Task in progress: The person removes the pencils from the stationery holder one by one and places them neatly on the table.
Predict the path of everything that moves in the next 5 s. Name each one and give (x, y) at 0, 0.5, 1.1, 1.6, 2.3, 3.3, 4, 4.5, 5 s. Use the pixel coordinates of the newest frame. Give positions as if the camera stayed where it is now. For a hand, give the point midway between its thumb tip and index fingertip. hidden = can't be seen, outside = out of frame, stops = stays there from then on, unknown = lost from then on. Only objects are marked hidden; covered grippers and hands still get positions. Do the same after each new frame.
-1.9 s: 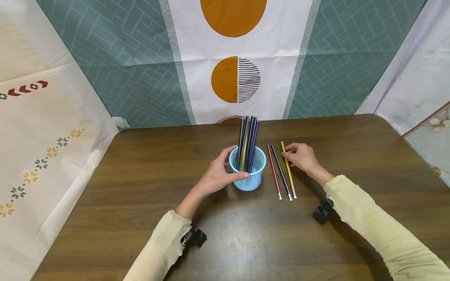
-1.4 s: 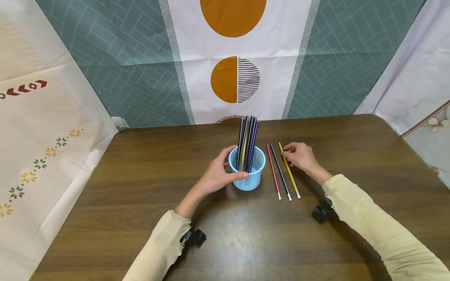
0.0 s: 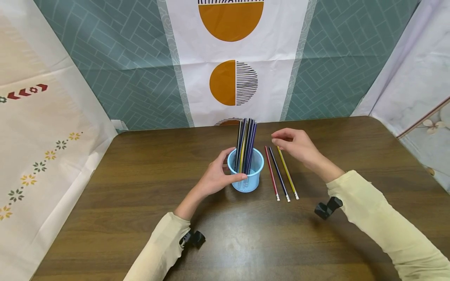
purple pencil: (252, 149) (252, 149) (252, 150) (249, 151) (250, 150) (256, 140) (260, 127) (270, 127) (277, 137)
right hand: (271, 139) (259, 136) (249, 136) (245, 144) (248, 143) (254, 129) (256, 115) (264, 114) (273, 122)

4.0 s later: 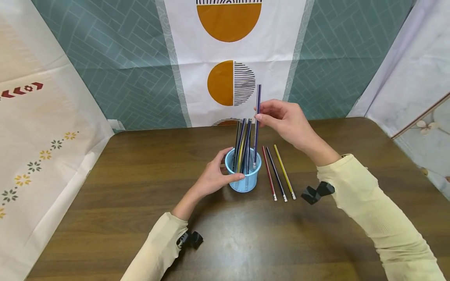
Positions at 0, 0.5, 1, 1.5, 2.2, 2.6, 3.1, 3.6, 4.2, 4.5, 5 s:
purple pencil: (257, 126) (268, 127) (274, 137) (281, 145) (294, 156) (296, 164) (295, 167) stops
right hand: (253, 114) (261, 114) (270, 122) (276, 130) (287, 142) (287, 150) (287, 153) (286, 154) (285, 155) (286, 154) (285, 144)

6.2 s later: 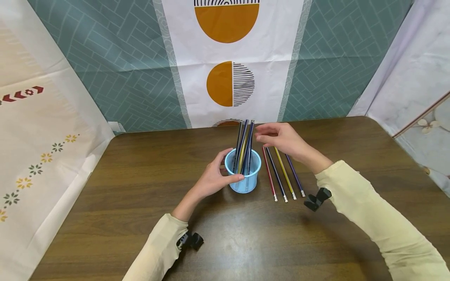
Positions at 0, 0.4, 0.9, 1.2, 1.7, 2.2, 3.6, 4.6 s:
dark blue striped pencil: (250, 146) (250, 146) (249, 147) (250, 148) (254, 148) (255, 146) (262, 136) (267, 123)
right hand: (254, 134) (248, 138) (248, 140) (249, 140) (252, 136) (253, 132) (260, 121) (265, 106)

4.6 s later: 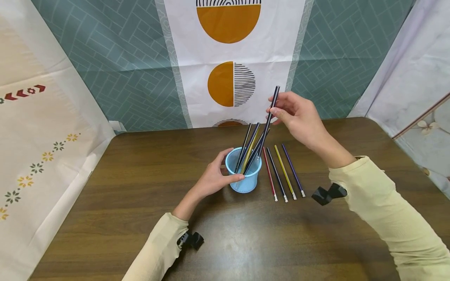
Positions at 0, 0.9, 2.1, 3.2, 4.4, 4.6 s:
dark blue striped pencil: (268, 123) (276, 125) (286, 139) (295, 145) (301, 154) (302, 156)
right hand: (266, 106) (273, 107) (280, 121) (285, 126) (290, 135) (291, 138)

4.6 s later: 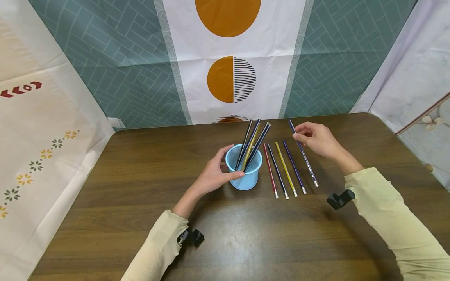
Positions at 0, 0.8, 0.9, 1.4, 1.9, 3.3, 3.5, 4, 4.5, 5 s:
dark blue striped pencil: (304, 153) (306, 160) (306, 161) (305, 165) (305, 166) stops
right hand: (292, 134) (295, 142) (295, 142) (293, 148) (292, 150) (293, 150) (293, 150) (294, 149) (297, 145) (285, 140)

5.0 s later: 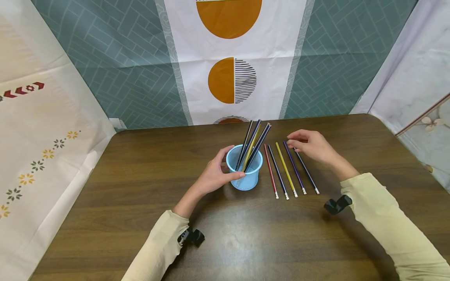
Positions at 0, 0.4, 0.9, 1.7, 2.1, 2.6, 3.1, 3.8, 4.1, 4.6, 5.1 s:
dark blue striped pencil: (259, 146) (259, 146) (259, 146) (257, 146) (257, 145) (261, 142) (265, 134) (271, 126) (275, 122) (283, 129) (290, 130)
right hand: (285, 141) (277, 138) (264, 137) (256, 142) (256, 141) (261, 134) (262, 124) (268, 115) (272, 109) (279, 106) (287, 110)

